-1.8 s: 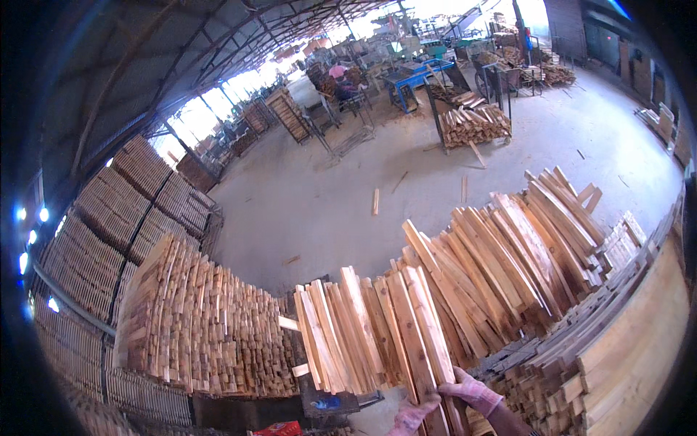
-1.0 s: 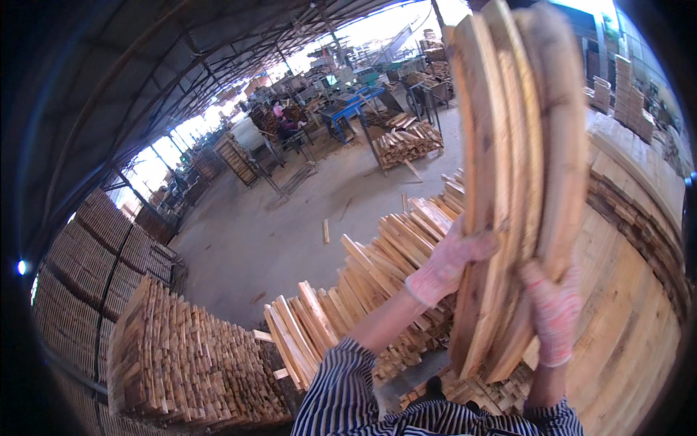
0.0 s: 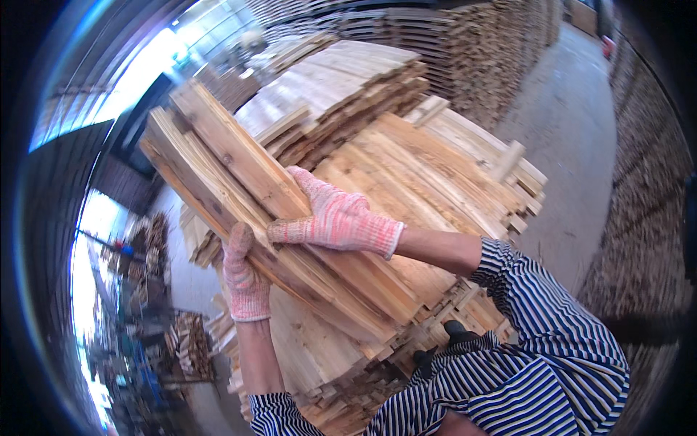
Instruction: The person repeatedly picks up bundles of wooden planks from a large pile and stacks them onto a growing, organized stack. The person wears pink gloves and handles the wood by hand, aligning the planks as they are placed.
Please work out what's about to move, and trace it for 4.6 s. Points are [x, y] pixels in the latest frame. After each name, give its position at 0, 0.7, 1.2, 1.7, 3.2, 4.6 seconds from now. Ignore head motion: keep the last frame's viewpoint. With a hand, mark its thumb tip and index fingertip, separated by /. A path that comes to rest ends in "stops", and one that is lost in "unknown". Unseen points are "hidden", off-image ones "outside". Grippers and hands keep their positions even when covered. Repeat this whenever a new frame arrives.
bundle of wooden planks: [272, 218] [420, 221] [407, 221] [414, 221] [432, 202] [444, 199]
left hand: [247, 230]/[250, 205] [370, 188]/[384, 180] [363, 199]/[380, 191] [354, 200]/[370, 189] [378, 182]/[404, 172] [406, 163]/[410, 160]
right hand: [282, 233]/[303, 174] [437, 178]/[443, 149] [443, 142]/[439, 131] [427, 169]/[425, 147] [428, 178]/[425, 143] [456, 177]/[452, 152]

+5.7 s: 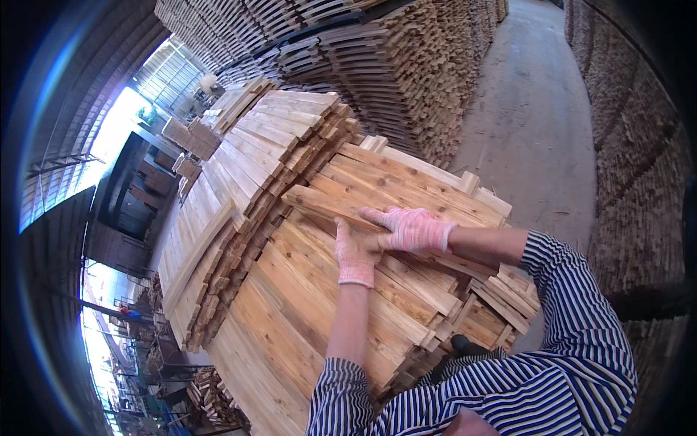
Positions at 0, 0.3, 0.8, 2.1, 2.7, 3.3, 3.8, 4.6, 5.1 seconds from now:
bundle of wooden planks: [381, 231] [412, 199] [412, 200] hidden hidden hidden hidden hidden hidden
left hand: [337, 217]/[364, 210] [385, 194]/[372, 187] [403, 216]/[377, 197] outside outside outside outside outside outside
right hand: [370, 246]/[367, 208] [411, 205]/[396, 170] [415, 155]/[411, 145] [384, 427]/[375, 425] [395, 434]/[392, 429] outside outside outside outside

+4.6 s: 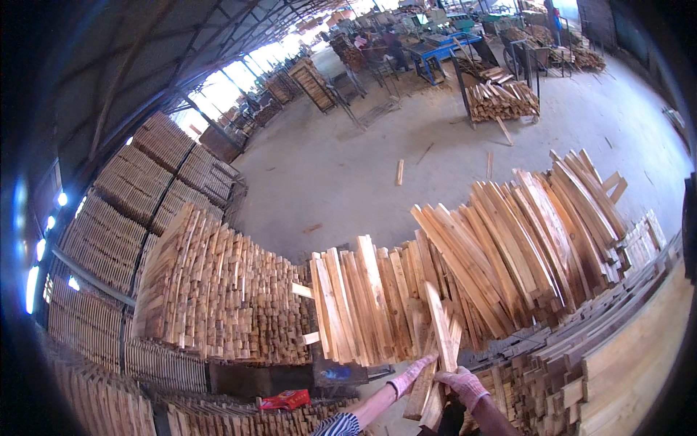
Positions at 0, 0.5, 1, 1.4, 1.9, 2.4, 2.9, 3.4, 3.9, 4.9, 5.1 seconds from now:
bundle of wooden planks: [436, 354] [455, 287] [657, 173] hidden hidden [625, 230] hidden hidden hidden hidden hidden
left hand: [434, 352]/[439, 359] [456, 393]/[451, 360] unknown
right hand: [435, 374]/[444, 379] [468, 416]/[494, 373] unknown

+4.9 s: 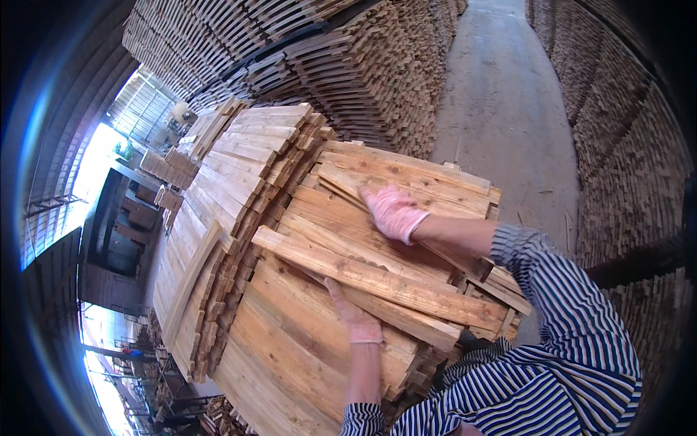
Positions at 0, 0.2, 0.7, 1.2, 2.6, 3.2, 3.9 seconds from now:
bundle of wooden planks: [370, 289] [372, 286] [363, 287] [371, 277] [221, 302] [278, 333] [308, 362]
single wooden plank: [403, 223] [403, 222] [405, 148] [403, 165] hidden hidden hidden
pair of thin wooden slats: hidden hidden hidden hidden hidden [506, 293] [454, 345]
left hand: [321, 286]/[344, 265] [323, 280]/[344, 261] [323, 284]/[346, 265] [335, 274]/[351, 260] [272, 332]/[245, 306] [285, 360]/[265, 339] [310, 396]/[288, 379]
right hand: [368, 210]/[366, 193] [366, 202]/[370, 192] [388, 147]/[381, 136] [364, 172]/[362, 153] [291, 355]/[263, 308] [504, 295]/[505, 271] [452, 344]/[449, 338]

